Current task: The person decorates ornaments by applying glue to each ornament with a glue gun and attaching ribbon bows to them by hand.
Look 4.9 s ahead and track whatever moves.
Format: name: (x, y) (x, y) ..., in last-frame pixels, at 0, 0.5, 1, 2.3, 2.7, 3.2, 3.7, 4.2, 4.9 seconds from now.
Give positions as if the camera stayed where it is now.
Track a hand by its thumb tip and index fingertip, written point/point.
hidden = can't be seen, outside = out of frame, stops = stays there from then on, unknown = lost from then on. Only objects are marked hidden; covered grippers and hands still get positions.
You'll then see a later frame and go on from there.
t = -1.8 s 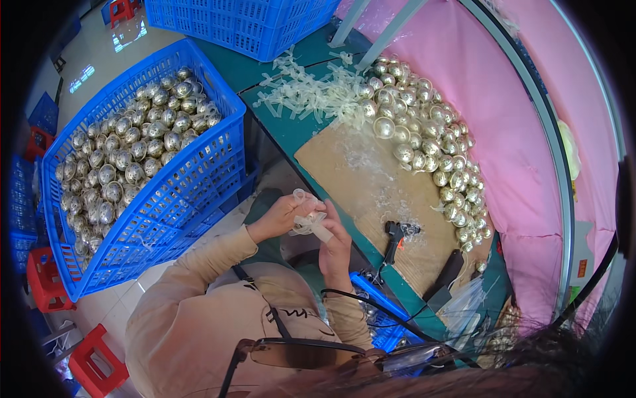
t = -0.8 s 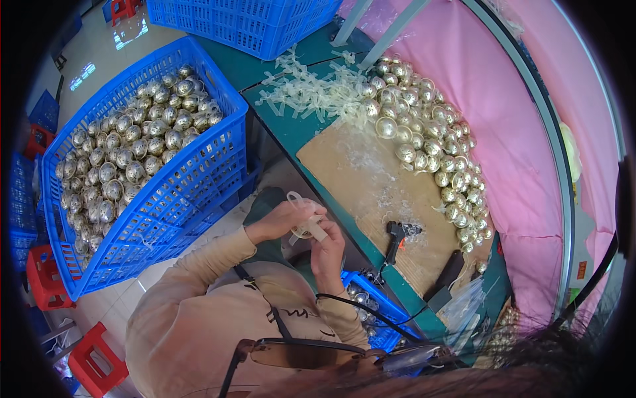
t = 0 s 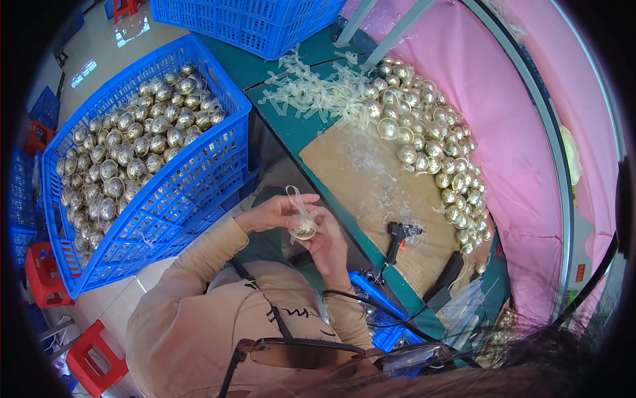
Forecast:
gold ball ornament: hidden hidden hidden hidden hidden (399, 222) (358, 219) (370, 210) (357, 210)
left hand: (301, 225)/(317, 200) (313, 229)/(324, 198) (311, 230)/(324, 202) (319, 215)/(327, 204) (312, 208)/(316, 198) (384, 235)/(387, 207) (345, 229)/(376, 199) (334, 222)/(359, 186) (347, 223)/(355, 195)
right hand: (319, 224)/(314, 209) (304, 235)/(331, 209) (302, 239)/(333, 215) (455, 243)/(470, 241) (454, 237)/(474, 240) (384, 223)/(420, 216) (395, 216)/(372, 204) (363, 213)/(379, 196) (363, 212)/(368, 199)

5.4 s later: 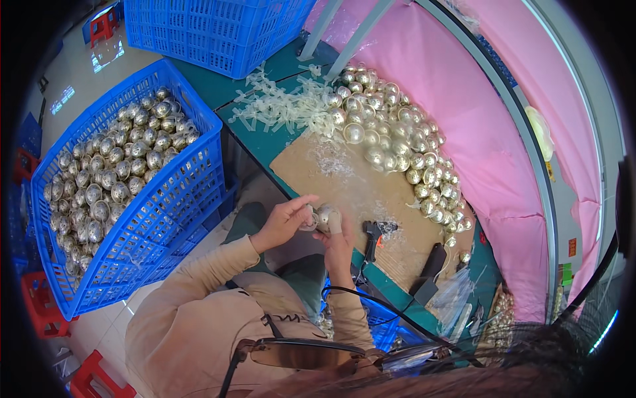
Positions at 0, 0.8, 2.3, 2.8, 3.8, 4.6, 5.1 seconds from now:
gold ball ornament: (326, 219) (313, 229) (319, 236) (312, 242) (306, 236) (308, 226) (307, 228)
black hot glue gun: (374, 233) (374, 233) (374, 233) (374, 233) (374, 231) (349, 257) (335, 256)
left hand: (308, 212)/(317, 201) (298, 200)/(305, 192) (292, 220)/(299, 207) (317, 239)/(329, 225) (313, 220)/(319, 228) (315, 211)/(320, 218) (315, 213)/(318, 221)
right hand: (334, 218)/(334, 206) (320, 226)/(321, 211) (320, 240)/(323, 224) (313, 241)/(311, 228) (375, 242)/(387, 240) (337, 262)/(341, 256) (323, 262)/(327, 260)

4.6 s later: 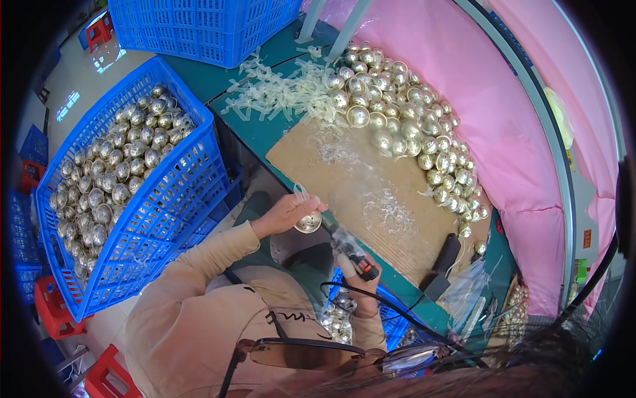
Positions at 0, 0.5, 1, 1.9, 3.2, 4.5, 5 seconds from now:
gold ball ornament: (308, 220) (307, 221) (306, 223) (303, 224) (324, 260) (347, 255) (345, 258)
black hot glue gun: (352, 253) (338, 251) (337, 253) (336, 258) (361, 228) (375, 228) (373, 232)
left hand: (315, 203)/(322, 211) (314, 206)/(320, 213) (313, 206)/(320, 212) (309, 209)/(316, 215) (342, 245)/(344, 256) (363, 239)/(358, 248) (361, 241)/(358, 252)
right hand: (338, 258)/(343, 251) (325, 258)/(329, 255) (326, 259)/(330, 252) (324, 264)/(328, 258) (349, 235)/(344, 231) (458, 279)/(460, 282) (457, 292)/(454, 295)

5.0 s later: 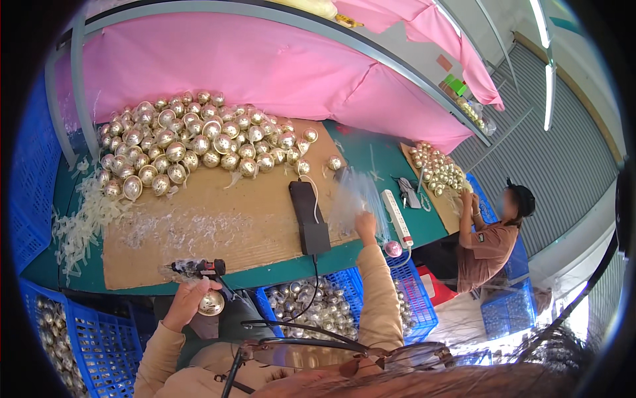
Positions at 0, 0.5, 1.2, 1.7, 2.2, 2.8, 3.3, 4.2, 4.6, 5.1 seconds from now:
gold ball ornament: (210, 302) (210, 308) (196, 318) (193, 320) (199, 327) (201, 333) (204, 336) (205, 343) (204, 335) (204, 329)
black hot glue gun: (198, 269) (191, 277) (164, 295) (164, 297) (173, 306) (176, 314) (178, 317) (177, 325) (171, 320) (180, 310)
translucent glue stick: hidden (348, 208) (223, 297) (226, 301) (233, 310) (232, 317) (233, 326) (232, 333) (230, 323) (248, 325)
left hand: (205, 280)/(217, 287) (207, 288)/(218, 294) (190, 298)/(205, 302) (188, 300)/(203, 304) (198, 311)/(209, 313) (203, 317)/(213, 320) (208, 320)/(217, 322) (211, 329)/(218, 331) (207, 318)/(217, 323) (208, 317)/(217, 320)
right hand: (357, 213)/(359, 217) (344, 219)/(342, 212) (277, 298)/(271, 288) (280, 303)/(272, 293) (270, 304)/(263, 293) (258, 307)/(248, 295) (234, 310)/(229, 301) (250, 321)/(246, 319) (242, 311)/(235, 304) (206, 305)/(203, 298)

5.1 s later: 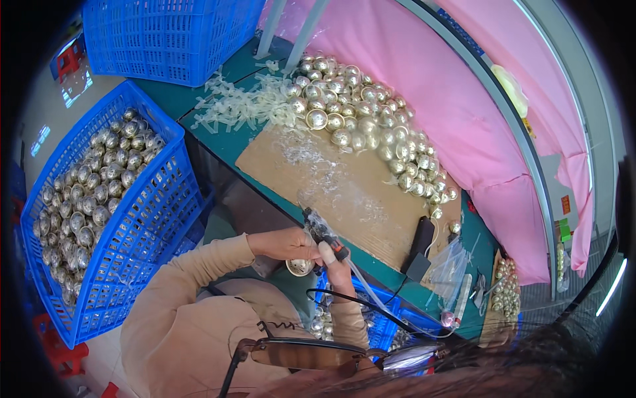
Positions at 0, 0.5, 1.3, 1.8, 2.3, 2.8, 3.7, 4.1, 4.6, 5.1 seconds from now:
gold ball ornament: (300, 264) (275, 239) (275, 226) (276, 228) (279, 223) (269, 215) (253, 204) (249, 202) (268, 199) (268, 204)
black hot glue gun: (325, 236) (348, 235) (306, 248) (313, 250) (346, 243) (365, 213) (358, 212) stops
translucent glue stick: (366, 286) (380, 273) (350, 282) (358, 284) (381, 286) (331, 240) (320, 223) stops
left hand: (318, 258)/(315, 265) (286, 220)/(291, 234) (281, 208)/(287, 218) (282, 210)/(288, 220) (282, 203)/(287, 213) (270, 193)/(276, 203) (252, 183)/(261, 195) (249, 182)/(258, 192) (272, 177)/(284, 181) (271, 183)/(282, 190)
right hand: (318, 248)/(317, 242) (362, 241)/(345, 237) (297, 260)/(302, 248) (301, 263)/(304, 251) (330, 250)/(335, 245) (356, 223)/(367, 225) (308, 140)/(309, 131) (314, 141)/(313, 141) (299, 171)/(287, 171) (292, 187)/(287, 180)

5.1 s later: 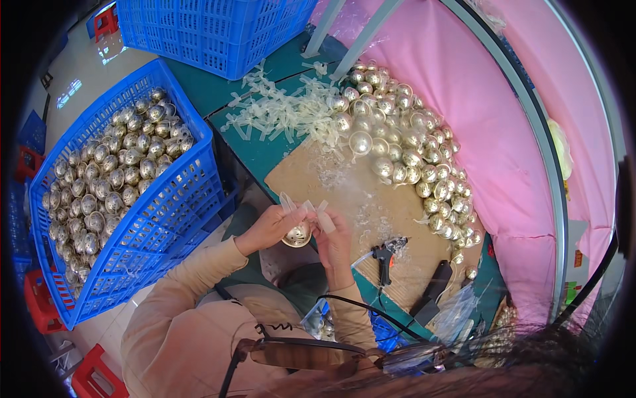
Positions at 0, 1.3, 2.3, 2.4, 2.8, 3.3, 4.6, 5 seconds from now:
gold ball ornament: (296, 234) (296, 243) (291, 247) (290, 248) (294, 249) (299, 246) (294, 246) (294, 252)
sheer cream ribbon bow: (314, 212) (300, 233) (295, 235) (294, 236) (293, 240) (293, 233) (298, 239) (300, 247)
left hand: (303, 213)/(314, 219) (303, 220)/(311, 228) (292, 245)/(307, 226) (290, 245)/(306, 225) (287, 242)/(304, 216) (293, 247)/(301, 210) (302, 266)/(299, 216) (301, 269)/(295, 218)
right hand: (324, 217)/(320, 209) (306, 238)/(306, 234) (301, 239)/(314, 222) (303, 240)/(317, 221) (289, 256)/(307, 220) (284, 252)/(312, 220) (306, 246)/(316, 224) (308, 250)/(320, 223)

